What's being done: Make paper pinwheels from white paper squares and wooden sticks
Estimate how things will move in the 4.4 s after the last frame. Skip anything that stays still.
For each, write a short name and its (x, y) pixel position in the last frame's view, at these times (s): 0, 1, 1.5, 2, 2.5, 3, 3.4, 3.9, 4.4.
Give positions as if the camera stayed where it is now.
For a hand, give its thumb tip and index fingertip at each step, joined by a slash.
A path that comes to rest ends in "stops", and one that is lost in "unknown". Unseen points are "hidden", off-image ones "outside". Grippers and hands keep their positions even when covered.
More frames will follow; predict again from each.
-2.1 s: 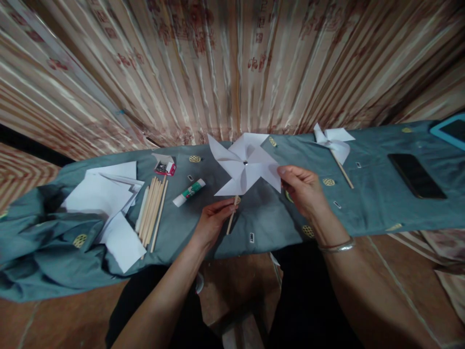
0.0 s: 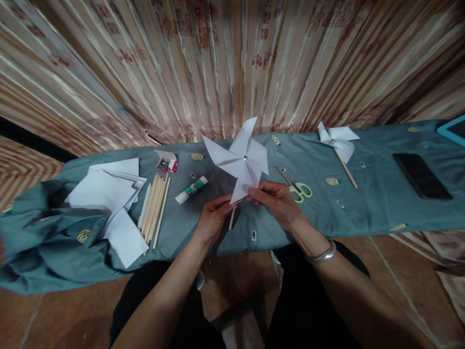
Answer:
white paper pinwheel head with tack: (244, 159) (240, 157) (251, 176) (250, 177) (243, 176) (237, 174) (235, 178) (234, 197) (240, 207)
wooden stick: (236, 197) (233, 197) (239, 203) (229, 174) (225, 168) (225, 167) (219, 167) (226, 172) (234, 182)
left hand: (240, 202)/(239, 196) (239, 200)/(236, 194) (243, 206)/(240, 200) (232, 194)/(230, 188) (232, 182)/(233, 179) (231, 181)/(232, 177) (231, 180)/(231, 182) (238, 194)/(230, 196) (245, 206)/(236, 204)
right hand: (246, 191)/(249, 198) (253, 182)/(255, 194) (263, 174)/(264, 169) (263, 175)/(262, 174) (247, 180)/(245, 181) (237, 185)/(235, 185) (234, 188)/(233, 191) (247, 198)/(261, 153) (256, 209)/(253, 195)

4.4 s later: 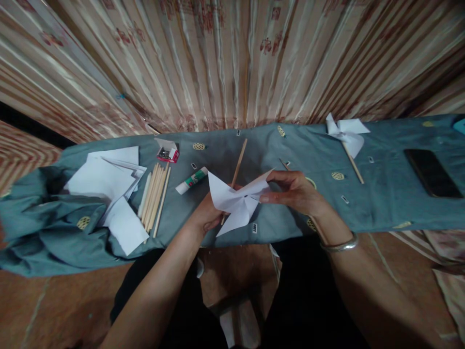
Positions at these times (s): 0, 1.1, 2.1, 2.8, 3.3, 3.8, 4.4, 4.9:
white paper pinwheel head with tack: (241, 199) (246, 195) (258, 213) (261, 216) (261, 224) stops
wooden stick: (236, 173) (237, 177) (245, 204) (242, 206) (238, 216) (253, 217) (257, 217) (258, 216)
left hand: (246, 198)/(237, 195) (241, 194)/(238, 197) (235, 221)/(228, 234) (231, 217)/(229, 234) (234, 224)/(236, 226) (233, 233)/(235, 239) stops
right hand: (259, 201)/(256, 186) (254, 198)/(254, 194) (269, 215)/(263, 208) (270, 216)/(266, 211) (270, 222)/(262, 219) (272, 221)/(266, 217) stops

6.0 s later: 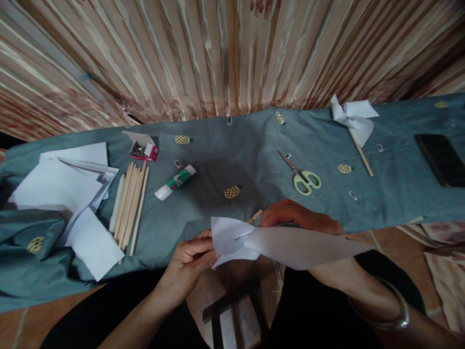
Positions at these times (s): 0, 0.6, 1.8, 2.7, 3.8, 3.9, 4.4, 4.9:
white paper pinwheel head with tack: (259, 239) (258, 240) (257, 240) (240, 224) (235, 236) (235, 235) (234, 234) (234, 231)
wooden stick: (251, 220) (251, 222) (255, 223) hidden (226, 305) (226, 305) (228, 302) (229, 297)
left hand: (225, 251)/(221, 269) (225, 252)/(222, 272) (227, 253)/(230, 252) (232, 266)/(226, 271) (235, 283)/(234, 269) stops
right hand: (271, 236)/(264, 234) (271, 239)/(264, 234) (269, 242)/(263, 234) (241, 226)/(237, 210) (237, 234)/(239, 227) stops

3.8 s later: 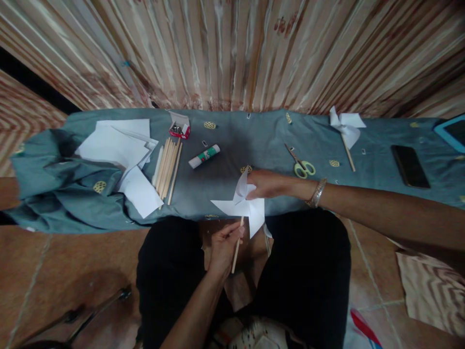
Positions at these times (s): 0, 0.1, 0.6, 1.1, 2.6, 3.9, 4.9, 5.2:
wooden stick: (238, 242) (238, 242) (239, 240) (240, 238) (242, 238) (249, 237) (241, 231) (244, 233)
left hand: (246, 227)/(244, 223) (247, 227)/(244, 223) (248, 226)/(244, 222) (247, 225)/(244, 223) (246, 225)/(252, 229) (253, 223)/(257, 246) (244, 226)/(249, 228) (248, 227)/(254, 235)

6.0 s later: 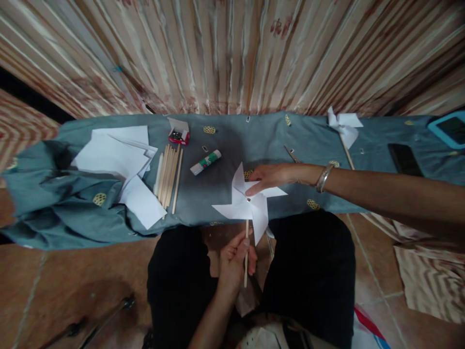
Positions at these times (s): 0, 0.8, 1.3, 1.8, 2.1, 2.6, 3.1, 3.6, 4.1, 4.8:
white paper pinwheel head with tack: (248, 200) (248, 154) (247, 119) (247, 129) (241, 140) (232, 148) (251, 163) (255, 169) (271, 177) (277, 194)
wooden stick: (246, 247) (243, 205) (242, 164) (240, 162) (235, 166) (230, 173) (235, 173) (241, 174) (244, 163) (252, 170)
left hand: (251, 237)/(255, 230) (252, 194)/(249, 191) (249, 157)/(246, 156) (245, 157)/(244, 157) (240, 158)/(238, 162) (234, 160)/(234, 168) (242, 169)/(241, 176) (249, 172)/(246, 181) (245, 167)/(249, 176) (255, 178)/(250, 177)
right hand: (246, 196)/(260, 195) (281, 137)/(268, 157) (269, 151)/(257, 168) (263, 158)/(258, 173) (260, 137)/(255, 122) (238, 139)/(226, 130) (251, 162)/(247, 161) (256, 172)/(252, 169) (281, 173)/(274, 174) (281, 195)/(275, 186)

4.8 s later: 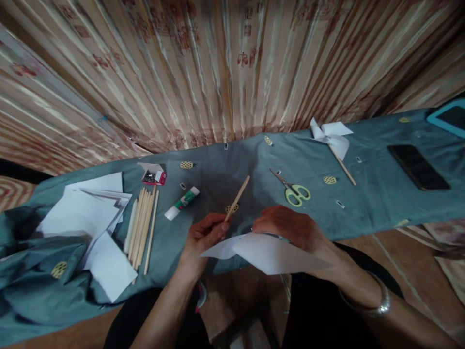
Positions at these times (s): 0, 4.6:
white paper pinwheel head with tack: (256, 250) (244, 256)
wooden stick: (230, 212) (253, 251)
left hand: (231, 225)/(229, 220) (246, 291)/(256, 301)
right hand: (261, 253)/(254, 239) (248, 246)/(246, 249)

